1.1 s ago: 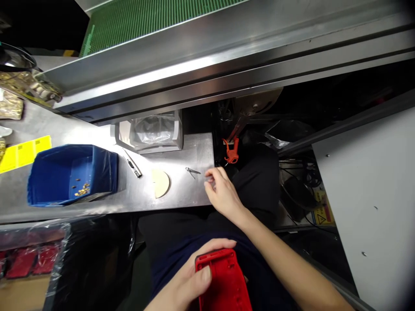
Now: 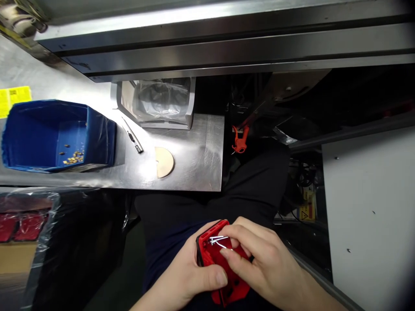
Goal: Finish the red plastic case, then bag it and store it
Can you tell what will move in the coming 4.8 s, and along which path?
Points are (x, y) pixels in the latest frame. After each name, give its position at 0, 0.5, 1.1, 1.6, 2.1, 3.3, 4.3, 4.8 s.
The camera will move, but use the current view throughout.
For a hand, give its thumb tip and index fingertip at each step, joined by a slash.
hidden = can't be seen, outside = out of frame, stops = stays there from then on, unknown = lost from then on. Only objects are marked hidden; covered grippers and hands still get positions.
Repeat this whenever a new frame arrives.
red and black plastic case: (224, 261) (227, 259) (230, 257) (232, 263) (224, 283) (232, 287) (190, 254) (200, 244)
metal nail clipper: (219, 241) (219, 240) (221, 239) (236, 188) (222, 183) (224, 245) (198, 159) (198, 158)
left hand: (230, 278)/(236, 238) (239, 274)/(237, 236) (240, 271)/(239, 229) (226, 267)/(230, 218) (206, 270)/(232, 225) (212, 270)/(245, 245) (183, 207)/(219, 214) (190, 202)/(213, 204)
right hand: (224, 252)/(218, 248) (226, 249)/(218, 244) (229, 243)/(221, 249) (240, 197)/(237, 188) (226, 193)/(224, 185) (240, 259)/(224, 245) (200, 171)/(202, 158) (220, 250)/(218, 246)

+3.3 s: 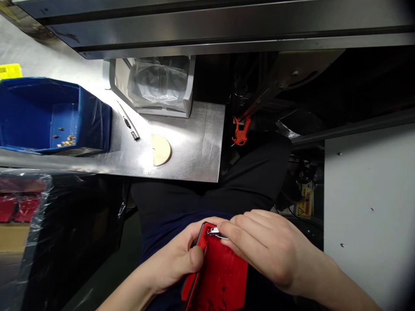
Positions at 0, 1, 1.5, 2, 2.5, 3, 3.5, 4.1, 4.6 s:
red and black plastic case: (219, 272) (181, 240) (191, 230) (207, 210) (210, 214) (202, 216) (199, 211) (165, 229) (135, 230)
metal nail clipper: (216, 232) (196, 149) stops
left hand: (198, 254)/(236, 233) (177, 195)/(212, 203) (183, 190)/(207, 193) (196, 202)/(209, 200) (203, 204)/(214, 197) (196, 201)/(197, 212) (192, 197)/(197, 203) (143, 206)/(166, 193) (113, 213)/(134, 197)
right hand: (230, 246)/(215, 232) (196, 160)/(199, 147) (211, 237)/(209, 233) unknown

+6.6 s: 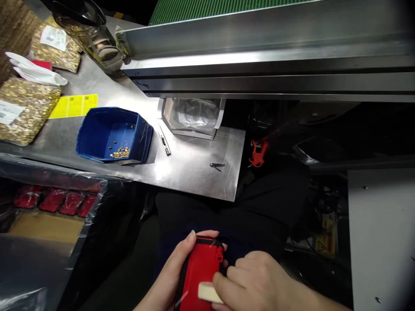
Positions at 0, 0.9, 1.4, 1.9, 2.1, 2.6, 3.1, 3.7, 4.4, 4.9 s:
cream half-round buffing pad: (211, 292) (215, 285) (223, 265) (221, 266) (219, 275) (223, 277) (224, 268) (223, 281) (219, 282) (220, 273)
right hand: (214, 300)/(225, 287) (221, 289)/(229, 285) (226, 274)/(234, 276) (226, 276)/(235, 278) (228, 276)/(236, 280) (232, 276)/(238, 279) (230, 275)/(236, 275) (231, 278)/(239, 278) (227, 281)/(235, 281) (225, 273)/(233, 277)

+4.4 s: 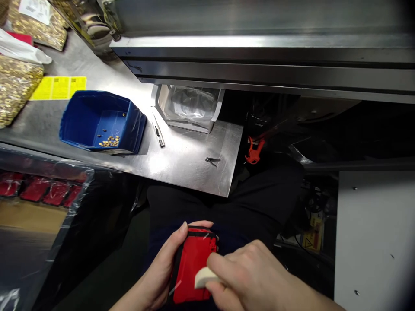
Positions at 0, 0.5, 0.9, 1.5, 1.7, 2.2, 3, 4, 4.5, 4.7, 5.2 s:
cream half-round buffing pad: (207, 276) (208, 268) (206, 260) (204, 263) (205, 259) (224, 263) (222, 278) (225, 278) (225, 281) (223, 269) (220, 269)
right hand: (216, 276)/(223, 276) (213, 268)/(221, 272) (214, 269)/(223, 274) (210, 267)/(219, 273) (209, 265)/(214, 269) (223, 292)/(206, 259) (212, 305)/(206, 260) (218, 284)/(210, 257) (219, 283)/(211, 259) (218, 279)/(211, 255) (215, 280)/(208, 257)

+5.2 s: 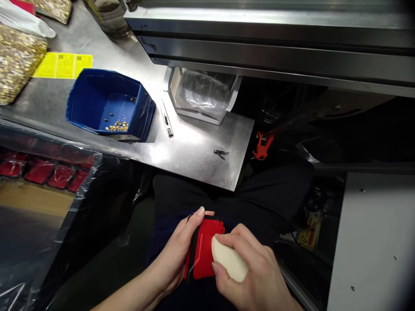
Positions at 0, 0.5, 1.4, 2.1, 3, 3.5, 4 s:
red and black plastic case: (204, 249) (203, 251) (201, 251) (202, 249) (199, 238) stops
cream half-round buffing pad: (229, 259) (231, 262) (227, 260) (227, 266) (218, 250) (219, 247) (228, 226)
left hand: (201, 209)/(211, 216) (204, 210)/(212, 216) (198, 210)/(212, 216) (197, 208)/(211, 213) (200, 204)/(207, 207) unknown
right hand: (223, 270)/(217, 248) (224, 268)/(217, 247) (222, 268)/(215, 248) (223, 269)/(215, 248) (216, 259)/(213, 236) (205, 252)/(214, 233) (214, 240)/(213, 212)

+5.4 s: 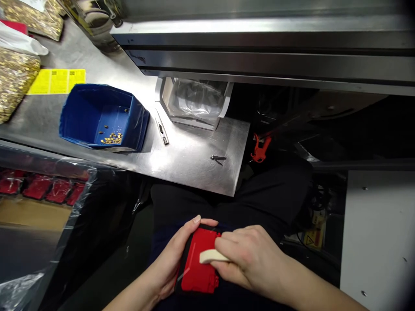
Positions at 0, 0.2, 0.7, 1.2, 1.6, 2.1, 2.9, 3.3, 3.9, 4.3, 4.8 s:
red and black plastic case: (198, 260) (200, 258) (172, 232) (167, 231) (169, 232) (160, 236) (161, 262) (175, 230) (168, 222) (183, 235) (191, 221)
cream half-round buffing pad: (213, 257) (210, 265) (195, 166) (193, 161) stops
orange air blow gun: (261, 149) (261, 149) (261, 149) (257, 154) (261, 157) (214, 230) (220, 222) (223, 228) (250, 195) (253, 151) (262, 149)
left hand: (200, 216)/(214, 224) (201, 216)/(216, 225) (161, 204)/(180, 203) (163, 205)/(183, 203) (160, 210)/(177, 204) (159, 218)/(169, 205) outside/(175, 215) (186, 239)/(175, 197) (177, 223)/(172, 195) (174, 210)/(198, 201) (182, 200)/(197, 195)
right hand: (213, 268)/(223, 267) (210, 270)/(223, 267) (203, 172)/(206, 162) (269, 154)/(259, 147) (264, 158)/(256, 150) (212, 241)/(228, 228) (222, 243)/(242, 224) (222, 243)/(241, 232) (252, 189)/(243, 181) (260, 148)/(253, 144) (255, 173)/(253, 177)

